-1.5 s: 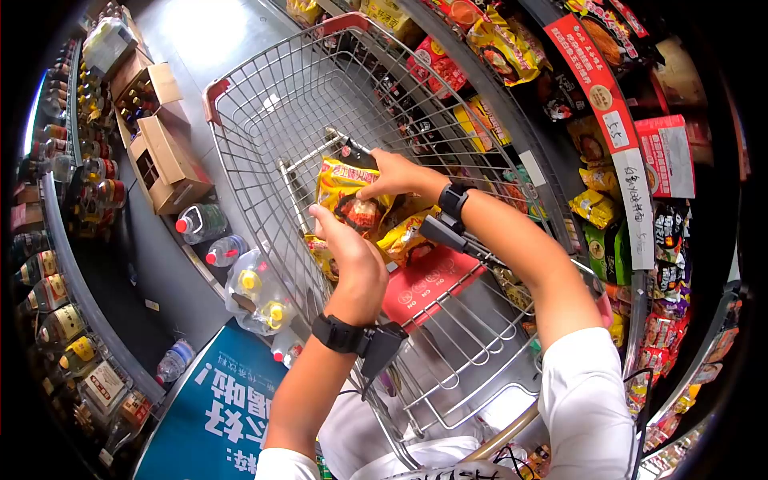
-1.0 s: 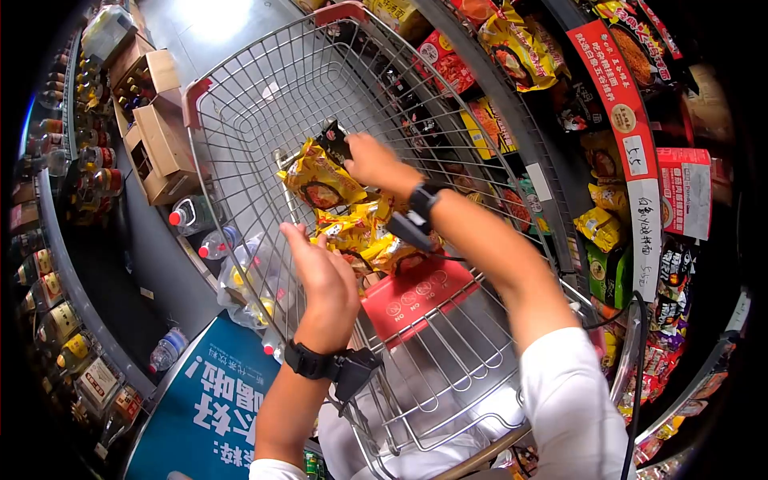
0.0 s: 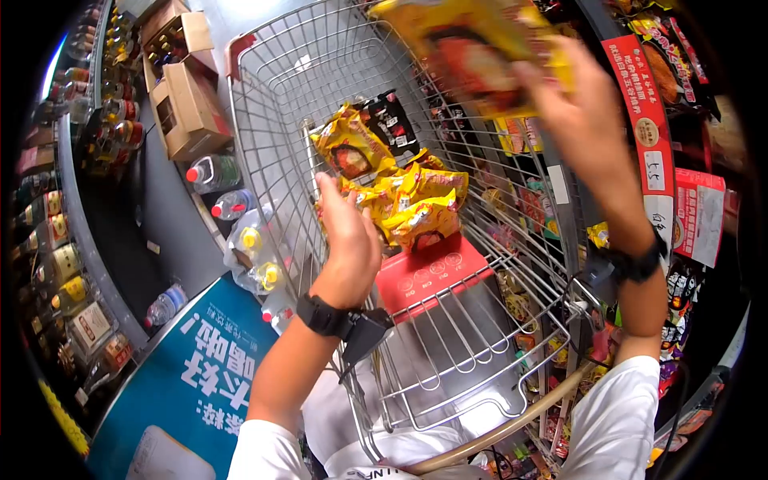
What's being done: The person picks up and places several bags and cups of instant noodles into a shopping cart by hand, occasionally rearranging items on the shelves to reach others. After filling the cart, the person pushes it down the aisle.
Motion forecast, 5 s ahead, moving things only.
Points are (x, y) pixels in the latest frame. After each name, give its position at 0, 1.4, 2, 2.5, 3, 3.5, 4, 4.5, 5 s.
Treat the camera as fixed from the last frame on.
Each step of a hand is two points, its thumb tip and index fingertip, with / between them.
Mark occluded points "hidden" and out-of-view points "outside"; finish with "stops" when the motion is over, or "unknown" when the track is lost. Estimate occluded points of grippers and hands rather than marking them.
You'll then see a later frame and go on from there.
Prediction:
yellow noodle bag: (474, 54) (390, 140) stops
black noodle bags: hidden (603, 112) (598, 149) (596, 158) (600, 152) (603, 150) (607, 145) (590, 158) (385, 169)
left hand: (318, 173)/(337, 179) (333, 190)/(351, 198) (333, 182)/(351, 191) (335, 180)/(354, 189) unknown
right hand: (514, 66)/(520, 48) (597, 122)/(627, 111) (600, 122)/(632, 114) (597, 132)/(626, 120) (600, 146)/(621, 141) (596, 161)/(612, 163) (604, 165)/(633, 151) (595, 197)/(634, 153) (400, 201)/(415, 153)

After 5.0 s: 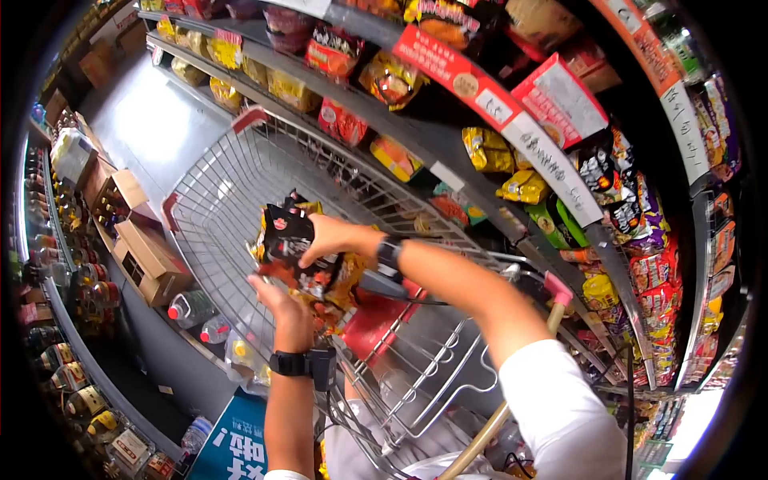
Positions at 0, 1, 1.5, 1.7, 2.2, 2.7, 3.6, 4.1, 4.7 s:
metal shopping cart: (330, 264) (330, 264) (330, 264) (330, 264) (330, 264) (330, 264) (330, 264) (376, 284) (381, 282)
black noodle bags: (294, 246) (311, 232) stops
bunch of yellow noodle bags: (504, 166) (497, 163) (476, 158) (475, 159) (469, 156) (450, 186) (329, 284) (337, 268) (337, 268)
left hand: (248, 272)/(266, 255) (258, 284)/(279, 283) (259, 286)/(280, 283) (259, 284)/(280, 282) (259, 285)/(281, 282) (275, 273)/(289, 270) (287, 282)/(302, 272) (271, 260)/(289, 251) (291, 447)/(294, 418)
right hand: (306, 262)/(305, 224) (525, 198)/(520, 176) (487, 171)/(481, 142) (469, 159)/(477, 141) (479, 156)/(484, 152) (463, 178)/(472, 177) (337, 253)/(347, 247) (507, 310)/(511, 287) (528, 295)/(523, 285)

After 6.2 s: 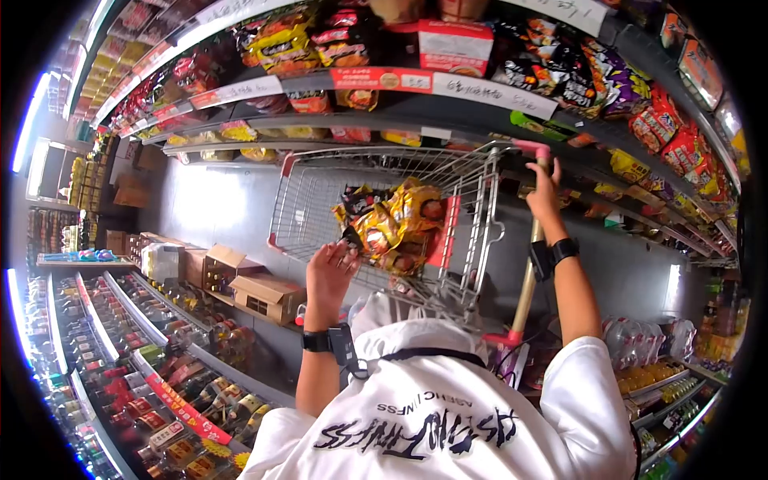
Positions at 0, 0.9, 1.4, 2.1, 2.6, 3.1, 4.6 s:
metal shopping cart: (396, 222) (394, 219) (408, 226) (424, 202) (437, 204) (448, 208) (482, 202)
left hand: (326, 248)/(334, 249) (303, 264)/(307, 265) (340, 277)/(344, 278) (376, 255)/(382, 257) (326, 252)/(331, 253) (302, 255)/(306, 255) (548, 90)/(559, 50)
right hand: (535, 190)/(530, 167) (529, 230)/(523, 212) (549, 245)/(548, 228) (561, 223)/(564, 210) (577, 215)/(578, 203) (590, 221)/(591, 210) (613, 153)/(623, 137)

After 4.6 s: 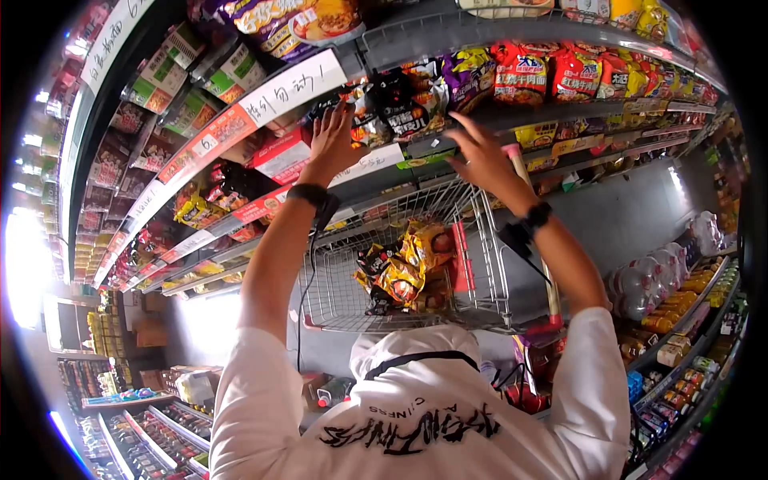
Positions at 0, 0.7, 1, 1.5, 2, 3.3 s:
black and white noodle bags: (410, 102) (395, 116) (395, 117) (405, 109) (412, 97) (412, 243)
black and orange noodle bags: (348, 118) (359, 128) (363, 122) (355, 125) (349, 118) (361, 120)
left hand: (365, 148)/(350, 106) (362, 142)/(356, 94) (366, 140)/(362, 93) (365, 142)/(361, 93) (376, 136)/(360, 103) (354, 129)/(355, 120)
right hand: (453, 160)/(453, 137) (417, 122)/(395, 86) (411, 127)/(391, 92) (407, 139)/(382, 104) (402, 126)/(388, 108) (419, 266)/(421, 239)

